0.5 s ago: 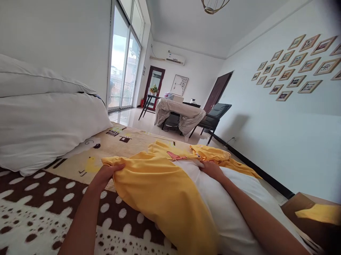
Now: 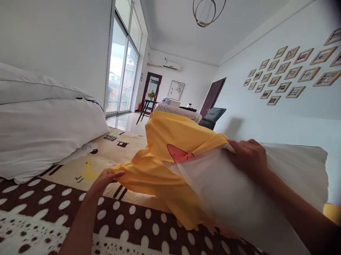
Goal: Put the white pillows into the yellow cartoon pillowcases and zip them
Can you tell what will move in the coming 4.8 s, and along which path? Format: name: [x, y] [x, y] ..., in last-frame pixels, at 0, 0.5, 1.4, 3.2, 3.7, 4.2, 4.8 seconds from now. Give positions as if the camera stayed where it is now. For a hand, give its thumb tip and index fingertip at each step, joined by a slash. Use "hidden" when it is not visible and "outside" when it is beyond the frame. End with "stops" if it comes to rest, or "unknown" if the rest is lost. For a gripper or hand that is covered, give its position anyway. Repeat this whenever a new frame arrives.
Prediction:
yellow cartoon pillowcase: [163, 163] [175, 175] [180, 189] [173, 196] [175, 198] [168, 185] [170, 207]
white pillow: [245, 191] [276, 199] hidden hidden hidden hidden hidden
left hand: [126, 170]/[124, 164] [153, 149]/[143, 134] [155, 165]/[152, 164] [160, 176]/[160, 180] [154, 172]/[153, 174] unknown
right hand: [229, 148]/[226, 146] [227, 186]/[216, 178] [171, 156]/[178, 160] [176, 173]/[170, 169] [171, 170]/[168, 170] [170, 158]/[170, 163] [160, 170]/[161, 177]

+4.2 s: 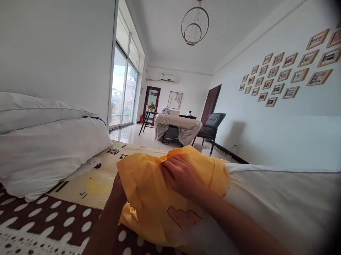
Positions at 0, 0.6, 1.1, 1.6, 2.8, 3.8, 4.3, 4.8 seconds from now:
yellow cartoon pillowcase: [163, 195] [163, 215] [160, 216] [163, 207] [166, 201] [164, 191] stops
right hand: [164, 168]/[164, 174] [154, 180]/[156, 187] [154, 185]/[151, 190] [157, 179]/[157, 185] [142, 169]/[144, 171] [155, 154]/[155, 159] [160, 150]/[160, 155] [157, 153]/[156, 156]

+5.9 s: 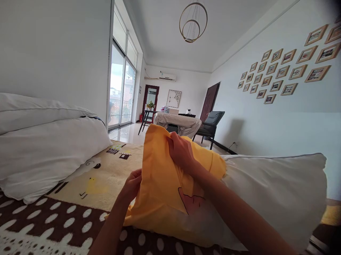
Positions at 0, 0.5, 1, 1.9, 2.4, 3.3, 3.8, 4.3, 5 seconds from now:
yellow cartoon pillowcase: [168, 181] [166, 193] [163, 198] [164, 197] [164, 193] [163, 187] [160, 197] [173, 170] [172, 171]
white pillow: [258, 195] [265, 198] [268, 198] [270, 207] [265, 205] [254, 197] stops
right hand: [168, 138]/[168, 142] [165, 149]/[162, 152] [152, 153]/[149, 156] [182, 161]/[184, 162] [185, 151]/[184, 152] [161, 148]/[162, 146] [155, 179]/[154, 183] [148, 179]/[151, 182] [145, 186]/[150, 187]

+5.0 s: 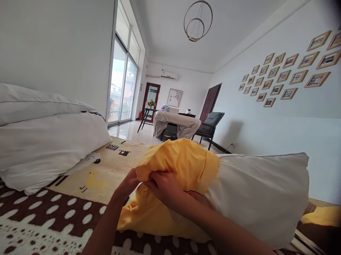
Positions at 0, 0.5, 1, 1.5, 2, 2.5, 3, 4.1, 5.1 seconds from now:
yellow cartoon pillowcase: [173, 169] [169, 170] [174, 169] [173, 169] [174, 171] [173, 172] [173, 170] [163, 176] [156, 176]
white pillow: [250, 195] [247, 192] [247, 193] [245, 191] [249, 193] [247, 194] [241, 192] [238, 197] [236, 206]
left hand: [150, 178]/[152, 175] [150, 173]/[146, 174] [151, 174]/[152, 168] [150, 177]/[152, 173] [147, 181]/[146, 182] [145, 170]/[140, 175] [144, 178]/[148, 170] [143, 158]/[141, 156] [128, 152]/[126, 158]
right hand: [146, 182]/[150, 183] [151, 181]/[146, 183] [151, 175]/[152, 178] [153, 175]/[151, 178] [151, 181]/[150, 181] [149, 182]/[148, 181] [150, 175]/[151, 179] [190, 152]/[193, 156] [196, 145]/[199, 147]

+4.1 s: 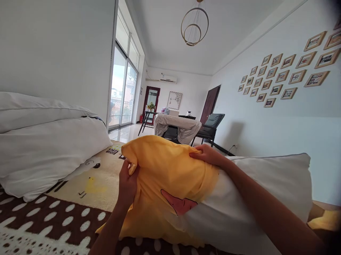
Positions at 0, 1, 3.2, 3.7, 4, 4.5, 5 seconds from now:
yellow cartoon pillowcase: [163, 181] [155, 181] [130, 185] [129, 182] [129, 185] [139, 193] [137, 196]
white pillow: [240, 202] [238, 212] [232, 190] [208, 184] [216, 188] [199, 181] [192, 177]
left hand: [142, 163]/[140, 160] [126, 156]/[125, 162] unknown
right hand: [190, 155]/[193, 159] [195, 148]/[199, 150] [155, 195]/[153, 194] [149, 221]/[154, 193] [160, 209]/[154, 194] [170, 211]/[166, 190] [186, 232]/[178, 223]

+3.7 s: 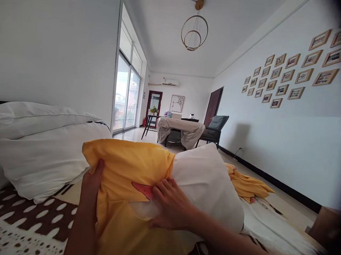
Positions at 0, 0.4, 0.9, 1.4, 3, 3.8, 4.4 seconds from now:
yellow cartoon pillowcase: [129, 186] [130, 188] [140, 197] [139, 200] [148, 202] [150, 203] [132, 206]
white pillow: [200, 186] [206, 189] [195, 184] [189, 180] [189, 180] [189, 180] [193, 186]
right hand: [149, 224]/[154, 197] [160, 212]/[154, 198] [171, 215]/[167, 194] [188, 238]/[180, 229] [187, 184]/[191, 188] [178, 173]/[180, 176] [177, 198]/[179, 204]

